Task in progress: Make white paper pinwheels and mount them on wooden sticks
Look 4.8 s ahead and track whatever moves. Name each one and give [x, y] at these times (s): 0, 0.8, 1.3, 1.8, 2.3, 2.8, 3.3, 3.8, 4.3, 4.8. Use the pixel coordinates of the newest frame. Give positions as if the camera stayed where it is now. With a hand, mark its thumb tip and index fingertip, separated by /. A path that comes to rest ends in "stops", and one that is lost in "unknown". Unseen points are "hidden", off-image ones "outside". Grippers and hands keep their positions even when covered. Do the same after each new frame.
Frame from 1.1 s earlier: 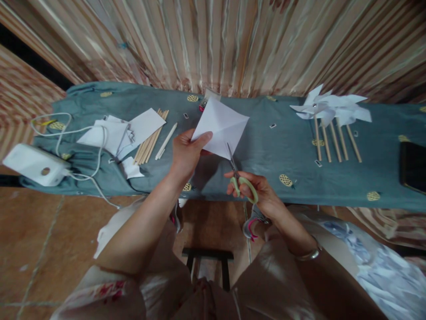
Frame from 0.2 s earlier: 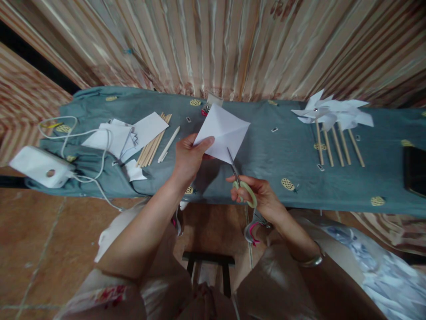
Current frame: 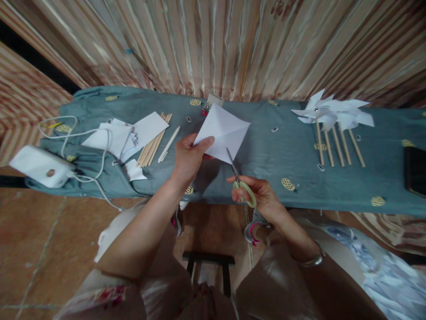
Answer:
creased white paper square: [222, 133] [225, 136] [225, 137] [225, 138] [226, 138] [226, 139] [225, 139] [213, 129] [232, 158] [238, 152]
scissors with light green handles: [239, 181] [238, 181] [238, 181] [239, 180] [239, 180] [238, 181] [238, 180] [238, 184] [280, 154] [267, 154]
left hand: [216, 136]/[211, 141] [217, 141]/[215, 142] [219, 143]/[217, 142] [218, 143]/[216, 143] [218, 143]/[217, 143] [219, 144]/[217, 143] [219, 144]/[217, 144] [209, 134]/[204, 138] [225, 158]/[221, 157] [213, 134]/[228, 146]
right hand: [235, 191]/[229, 183] [234, 190]/[229, 183] [235, 189]/[230, 183] [234, 188]/[230, 184] [234, 188]/[229, 184] [234, 189]/[229, 184] [233, 188]/[230, 185] [235, 198]/[229, 190] [260, 163]/[267, 151] [248, 164]/[257, 155]

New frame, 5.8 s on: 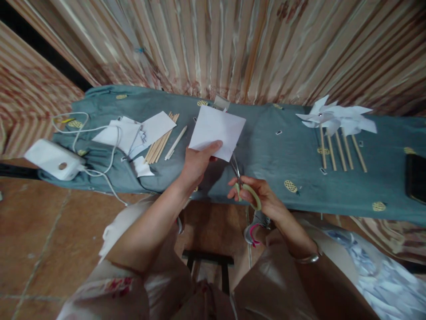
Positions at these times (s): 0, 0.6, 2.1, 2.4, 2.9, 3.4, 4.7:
creased white paper square: [217, 132] [223, 136] [222, 136] [224, 138] [227, 140] stops
left hand: [222, 143]/[216, 142] [228, 147]/[219, 144] [227, 148]/[220, 145] [228, 152]/[222, 148] [229, 154]/[225, 151] [231, 154]/[227, 153] [232, 155]/[228, 153]

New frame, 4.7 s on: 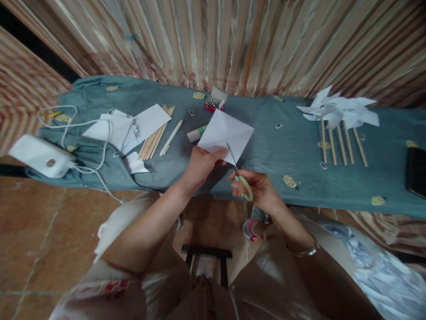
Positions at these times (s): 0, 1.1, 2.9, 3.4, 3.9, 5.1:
creased white paper square: [226, 136] [238, 143] [249, 145] [223, 130] [221, 126] [223, 129]
scissors with light green handles: [238, 176] [286, 146] [283, 138] [261, 155] [241, 179] [241, 178]
left hand: [230, 150]/[226, 148] [234, 152]/[231, 151] [255, 159]/[247, 163] [218, 133]/[218, 134] [217, 131]/[218, 132] [216, 136]/[220, 136]
right hand: [228, 186]/[230, 182] [268, 148]/[271, 144] [262, 137]/[270, 139] [254, 153]/[246, 154] [234, 186]/[230, 183] [233, 186]/[230, 183]

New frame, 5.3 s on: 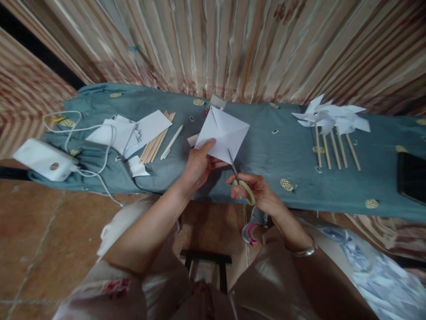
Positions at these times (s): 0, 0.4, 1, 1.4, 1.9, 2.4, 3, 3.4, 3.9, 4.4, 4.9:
creased white paper square: [222, 135] [222, 135] [222, 135] [226, 138] [227, 140] [228, 141] [228, 141] [229, 142] [228, 142] [216, 131] [238, 157]
scissors with light green handles: [239, 181] [238, 181] [237, 181] [238, 180] [239, 180] [240, 180] [240, 179] [240, 179] [240, 179] [247, 185] [276, 156]
left hand: [216, 141]/[219, 142] [217, 140]/[219, 141] [217, 141]/[219, 141] [218, 143]/[222, 144] [221, 146]/[223, 145] [221, 147]/[224, 146] [222, 147]/[224, 147] [223, 147]/[224, 147] [223, 146]/[223, 147] [210, 137]/[211, 136] [231, 156]/[231, 158]
right hand: [231, 189]/[229, 187] [228, 192]/[228, 188] [226, 191]/[228, 187] [227, 189]/[229, 186] [228, 188]/[230, 184] [227, 189]/[230, 184] [227, 188]/[231, 185] [227, 189]/[231, 184] [227, 189]/[230, 187] [240, 194]/[241, 192] [261, 160]/[261, 157]

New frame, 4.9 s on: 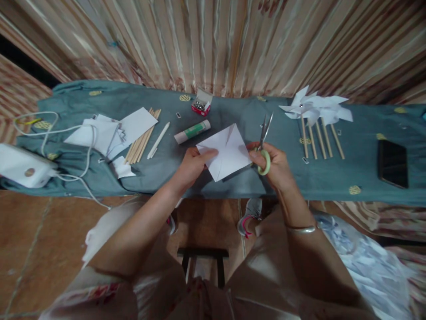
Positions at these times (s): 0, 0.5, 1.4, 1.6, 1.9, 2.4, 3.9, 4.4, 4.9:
creased white paper square: [225, 152] [229, 155] [212, 134] [203, 127] [204, 129] [209, 132] [208, 132] [212, 135] [212, 135]
scissors with light green handles: [262, 149] [256, 149] [242, 156] [236, 167] [231, 175] stops
left hand: [218, 152]/[218, 154] [229, 156]/[227, 159] [209, 140]/[211, 139] [201, 134]/[203, 132] [203, 133]/[206, 131] [206, 136]/[209, 132] [204, 139]/[208, 132] [208, 142]/[211, 135] [208, 142]/[212, 137]
right hand: [247, 154]/[248, 151] [237, 153]/[243, 149] [231, 156]/[231, 158] [227, 169]/[224, 170] [219, 183]/[220, 181] stops

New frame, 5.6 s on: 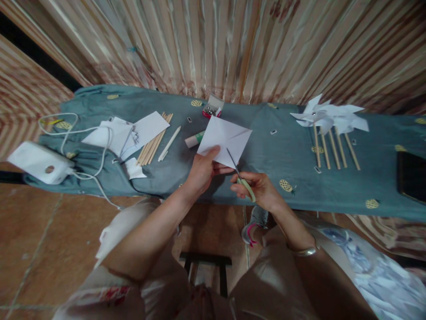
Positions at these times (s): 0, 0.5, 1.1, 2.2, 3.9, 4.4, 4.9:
creased white paper square: [225, 141] [226, 143] [226, 143] [215, 139] [228, 160] stops
scissors with light green handles: [240, 180] [240, 178] [240, 179] [248, 184] [270, 158] [268, 155] [266, 153]
left hand: [221, 148]/[223, 141] [220, 147]/[223, 144] [219, 148]/[223, 145] [210, 144]/[214, 140] unknown
right hand: [228, 189]/[233, 186] [227, 190]/[233, 186] [227, 189]/[233, 186] [238, 196]/[239, 188] [267, 165]/[268, 158] [262, 163]/[263, 158] [260, 162]/[261, 157]

